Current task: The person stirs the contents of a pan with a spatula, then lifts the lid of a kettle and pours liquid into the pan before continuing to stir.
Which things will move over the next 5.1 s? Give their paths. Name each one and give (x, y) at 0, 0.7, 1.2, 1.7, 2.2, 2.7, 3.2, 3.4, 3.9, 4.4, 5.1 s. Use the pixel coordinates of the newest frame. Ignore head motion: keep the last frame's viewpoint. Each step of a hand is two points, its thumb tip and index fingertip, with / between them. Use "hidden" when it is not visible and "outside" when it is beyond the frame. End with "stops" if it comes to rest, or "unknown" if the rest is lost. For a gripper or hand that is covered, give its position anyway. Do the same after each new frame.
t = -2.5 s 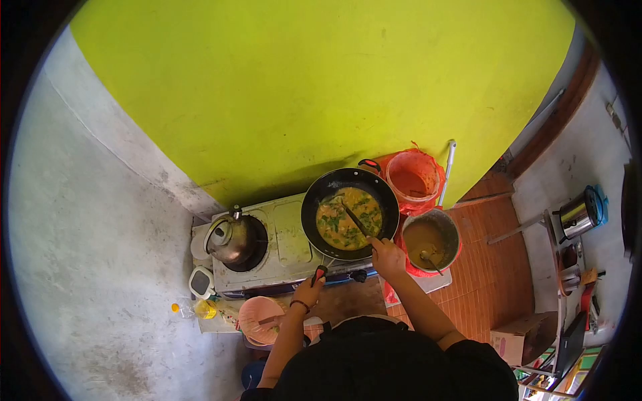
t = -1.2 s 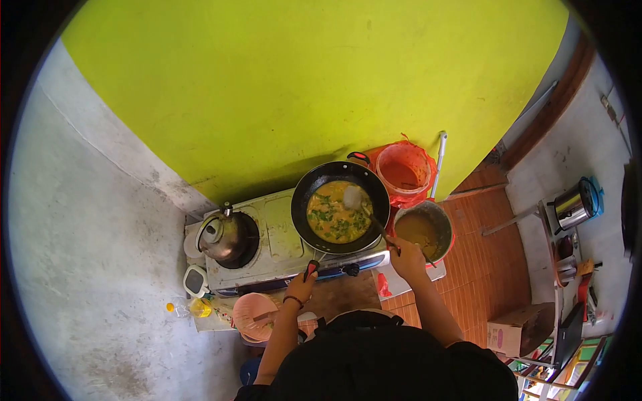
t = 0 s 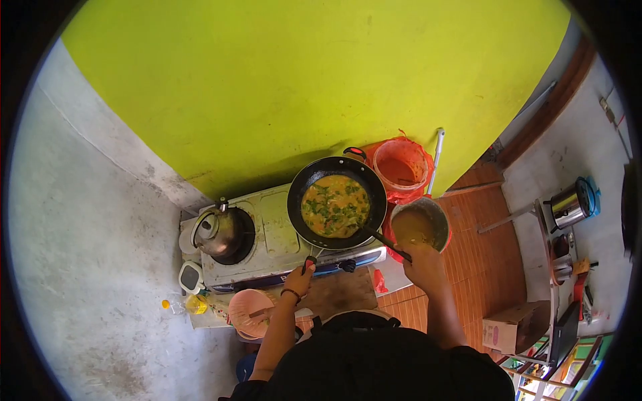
metal spatula with dark handle: (376, 236) (366, 219) (355, 220) (360, 206) (358, 197) (350, 197) (345, 216) (370, 213) (356, 208) (357, 232) (354, 226)
right hand: (407, 257)/(399, 246) (384, 250)/(381, 239) (373, 242)/(371, 236) (383, 235)/(380, 223) (376, 220)/(373, 210) (370, 224)/(368, 211) (377, 241)/(367, 232) (388, 236)/(383, 224) (373, 229)/(372, 221) (385, 246)/(379, 240) (379, 235)/(371, 232)

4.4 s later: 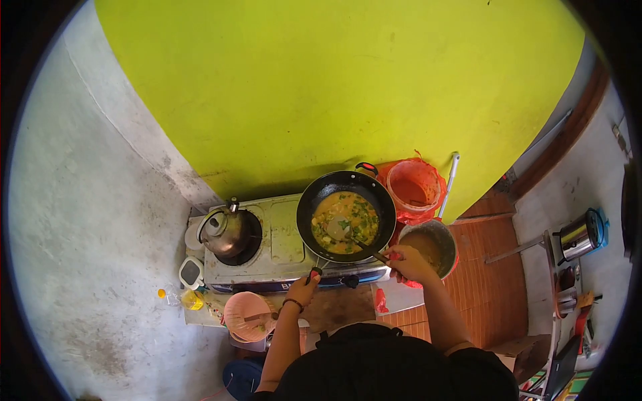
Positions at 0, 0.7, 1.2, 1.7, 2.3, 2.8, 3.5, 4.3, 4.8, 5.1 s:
metal spatula with dark handle: (363, 246) (361, 240) (364, 235) (368, 239) (376, 244) (371, 224) (389, 221) (362, 239) stops
right hand: (390, 262)/(385, 256) (385, 252)/(377, 248) (389, 263)/(385, 253) (397, 264)/(393, 251) (405, 264)/(401, 255) (390, 252)/(387, 238) (403, 250)/(404, 239) (387, 263)/(383, 256) (381, 265)/(377, 254) (381, 266)/(377, 256)

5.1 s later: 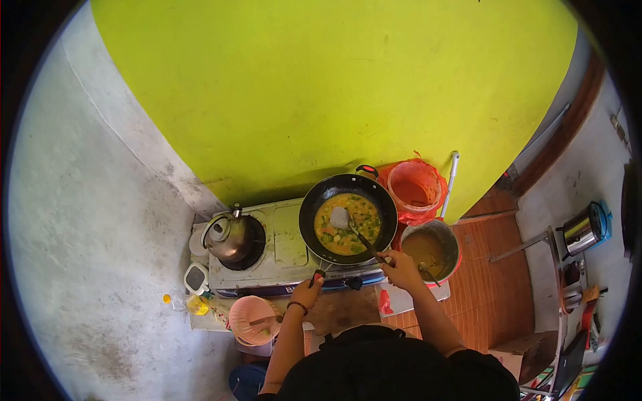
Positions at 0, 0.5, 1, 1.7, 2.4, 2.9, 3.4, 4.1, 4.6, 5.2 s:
metal spatula with dark handle: (361, 238) (354, 251) (353, 256) (376, 218) (356, 218) (359, 210) (352, 217) (348, 247) (373, 249) (371, 254)
right hand: (383, 267)/(379, 257) (375, 270)/(371, 262) (373, 270)/(368, 263) (391, 250)/(391, 236) (373, 244)/(373, 233) (375, 237)/(376, 224) (369, 245)/(367, 231) (372, 274)/(365, 261) (408, 272)/(400, 262) (402, 273)/(395, 264)

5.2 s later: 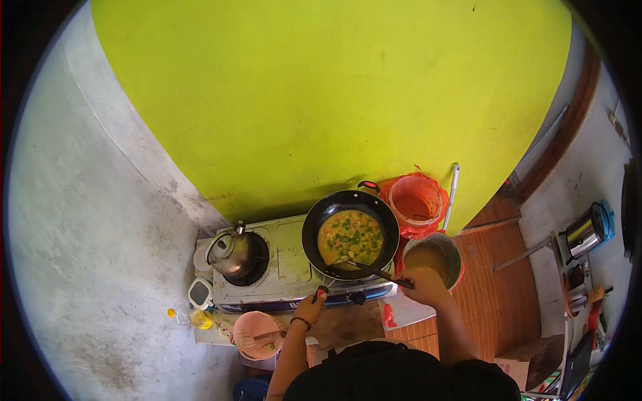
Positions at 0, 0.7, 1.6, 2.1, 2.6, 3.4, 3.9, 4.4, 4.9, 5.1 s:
metal spatula with dark handle: (372, 270) (402, 257) (381, 261) (387, 234) (368, 246) (364, 253) (363, 262) (354, 251) (366, 234) (364, 239)
right hand: (403, 288)/(396, 279) (433, 274)/(429, 264) (410, 275)/(406, 269) (405, 261)/(407, 251) (391, 274)/(390, 265) (387, 276)/(386, 269) (385, 279)/(383, 276) (378, 273)/(377, 265) (384, 260)/(382, 247) (388, 264)/(383, 253)

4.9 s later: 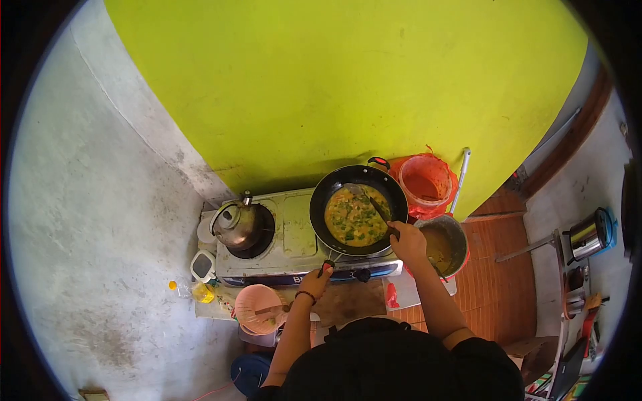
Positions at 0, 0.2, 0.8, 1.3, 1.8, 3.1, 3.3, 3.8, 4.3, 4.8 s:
metal spatula with dark handle: (376, 209) (374, 214) (407, 241) (402, 219) (409, 216) (405, 217) (406, 213) (400, 205) (382, 206) (368, 220)
right hand: (393, 236)/(391, 223) (396, 241)/(392, 229) (436, 260)/(431, 246) (426, 250)/(426, 233) (423, 242)/(424, 233) (420, 246)/(421, 235) (418, 239)/(420, 229) (414, 230)/(414, 221) (395, 232)/(398, 223) (396, 245)/(391, 234)

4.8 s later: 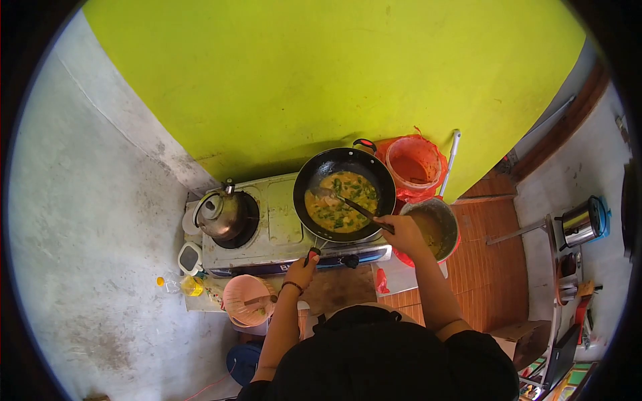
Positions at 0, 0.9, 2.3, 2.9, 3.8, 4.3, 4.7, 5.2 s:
metal spatula with dark handle: (354, 206) (370, 207) (373, 195) (353, 186) (356, 186) (381, 181) (362, 204) (380, 190)
right hand: (384, 231)/(378, 219) (391, 235)/(389, 222) (394, 224)/(392, 210) (376, 206)/(374, 198) (376, 209)/(375, 198) (402, 205)/(401, 194) (385, 226)/(383, 219) (405, 217)/(402, 204)

